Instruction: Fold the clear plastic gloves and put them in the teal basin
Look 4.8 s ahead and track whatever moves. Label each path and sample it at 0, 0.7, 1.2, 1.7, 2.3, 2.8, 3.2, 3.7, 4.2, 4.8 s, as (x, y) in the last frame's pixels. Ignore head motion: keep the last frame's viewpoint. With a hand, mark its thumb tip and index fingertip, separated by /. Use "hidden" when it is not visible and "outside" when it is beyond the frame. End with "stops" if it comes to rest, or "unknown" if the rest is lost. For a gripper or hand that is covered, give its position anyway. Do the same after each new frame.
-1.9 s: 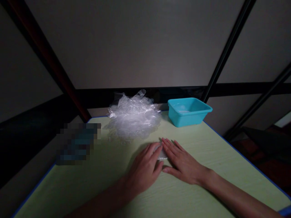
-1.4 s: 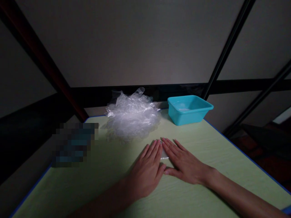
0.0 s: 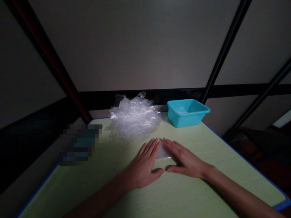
folded clear plastic glove: (162, 152) (165, 154) (162, 152) (164, 151) (166, 148) (166, 148) (170, 144) (174, 140) (190, 121) (201, 110)
teal plastic basin: (188, 113) (188, 113) (188, 113) (188, 113) (188, 113) (188, 113) (188, 113) (188, 113) (186, 110) (197, 117)
left hand: (161, 170)/(161, 143) (166, 172)/(165, 149) (158, 175)/(161, 149) (157, 174)/(161, 148) (158, 153)/(158, 152) (163, 151)/(159, 152) (161, 143)/(159, 149) (169, 116)/(166, 118) (175, 111)/(172, 113) (175, 122)/(174, 122)
right hand: (168, 173)/(163, 144) (167, 174)/(161, 146) (167, 174)/(162, 146) (173, 158)/(170, 158) (174, 143)/(176, 148) (171, 149)/(169, 144) (173, 145)/(172, 139) (177, 140)/(176, 136) (193, 119)/(192, 117) (205, 109)/(204, 105)

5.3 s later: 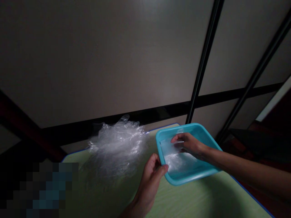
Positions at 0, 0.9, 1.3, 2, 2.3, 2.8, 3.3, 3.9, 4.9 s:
folded clear plastic glove: (174, 149) (175, 153) (176, 154) (180, 157) (184, 152) (187, 160) (189, 161) (188, 159) (185, 156)
teal plastic basin: (189, 154) (194, 158) (190, 157) (192, 158) (191, 157) (191, 159) stops
right hand: (175, 146)/(172, 143) (179, 148)/(177, 147) (174, 151)/(179, 146) (186, 156)/(185, 153) (188, 148)/(187, 147) (189, 155)/(179, 142) (198, 161)/(183, 150) (193, 153)/(185, 147) (197, 159)/(186, 150)

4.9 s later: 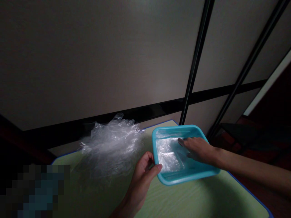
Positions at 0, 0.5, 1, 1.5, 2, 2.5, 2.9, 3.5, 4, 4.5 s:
folded clear plastic glove: (179, 151) (176, 150) (175, 148) (166, 131) (166, 131) hidden hidden hidden hidden hidden
teal plastic basin: (185, 154) (186, 155) (183, 150) (169, 131) stops
clear plastic glove: hidden hidden hidden hidden hidden hidden (112, 145) (143, 214) (151, 210) (152, 209)
left hand: (161, 164)/(157, 165) (160, 165)/(157, 165) (159, 159)/(157, 159) (154, 132)/(154, 133) (153, 130)/(154, 130) (126, 150)/(124, 142) (119, 144)/(124, 139) (127, 181)/(142, 175) (126, 183)/(139, 177) (131, 193)/(143, 177)
right hand: (190, 153)/(180, 145) (187, 165)/(186, 165) (182, 151)/(185, 151) (180, 146)/(177, 134) (179, 143)/(175, 132) (162, 162)/(155, 155) (156, 167)/(152, 160) (157, 180)/(151, 158) (168, 175)/(154, 161) (157, 180)/(154, 158)

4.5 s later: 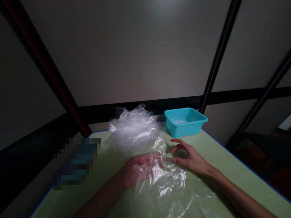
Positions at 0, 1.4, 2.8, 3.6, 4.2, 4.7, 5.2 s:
clear plastic glove: (168, 180) (172, 182) (173, 173) (176, 184) (177, 187) stops
left hand: (150, 163)/(160, 155) (157, 173)/(155, 157) (172, 207)/(178, 173) (164, 185)/(168, 163) (167, 194)/(169, 163) (165, 189)/(168, 161) (155, 166)/(157, 150)
right hand: (174, 159)/(171, 142) (183, 155)/(177, 141) (178, 149)/(175, 142) (173, 162)/(170, 145) (173, 157)/(170, 146) (173, 154)/(169, 148) (179, 149)/(179, 148)

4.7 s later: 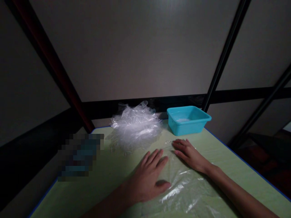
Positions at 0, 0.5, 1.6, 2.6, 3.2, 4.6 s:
clear plastic glove: (178, 184) (177, 183) (174, 185) (174, 184) (178, 185) (180, 172)
left hand: (167, 185)/(169, 158) (157, 162)/(159, 147) (159, 181)/(155, 155) (147, 157)/(154, 154) (163, 183)/(164, 158) (171, 197)/(179, 195)
right hand: (175, 151)/(171, 146) (181, 147)/(181, 146) (172, 180)/(167, 151) (177, 156)/(172, 149) (173, 157)/(175, 163) (207, 201)/(203, 212)

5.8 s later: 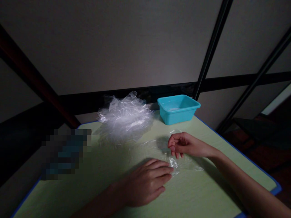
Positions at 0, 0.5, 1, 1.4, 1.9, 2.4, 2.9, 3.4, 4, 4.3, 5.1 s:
clear plastic glove: (167, 156) (167, 155) (168, 158) (165, 162) (172, 171) (168, 176) (168, 176) (167, 176) (172, 176) (172, 179) (172, 185)
left hand: (167, 190)/(176, 179) (165, 189)/(173, 182) (158, 172)/(164, 167) (166, 189)/(174, 185) (169, 186)/(176, 180) (146, 153)/(149, 141) (142, 147)/(148, 143) (147, 154)/(153, 154) (148, 155)/(154, 151) (157, 154)/(162, 150) (152, 145)/(158, 143)
right hand: (171, 150)/(171, 150) (169, 141)/(171, 142) (172, 136)/(167, 135) (170, 144)/(160, 139) (174, 153)/(158, 151) (179, 137)/(172, 134) (178, 138)/(171, 133) (180, 138)/(169, 129) (177, 138)/(169, 130) (171, 137)/(172, 151) (170, 142)/(175, 158)

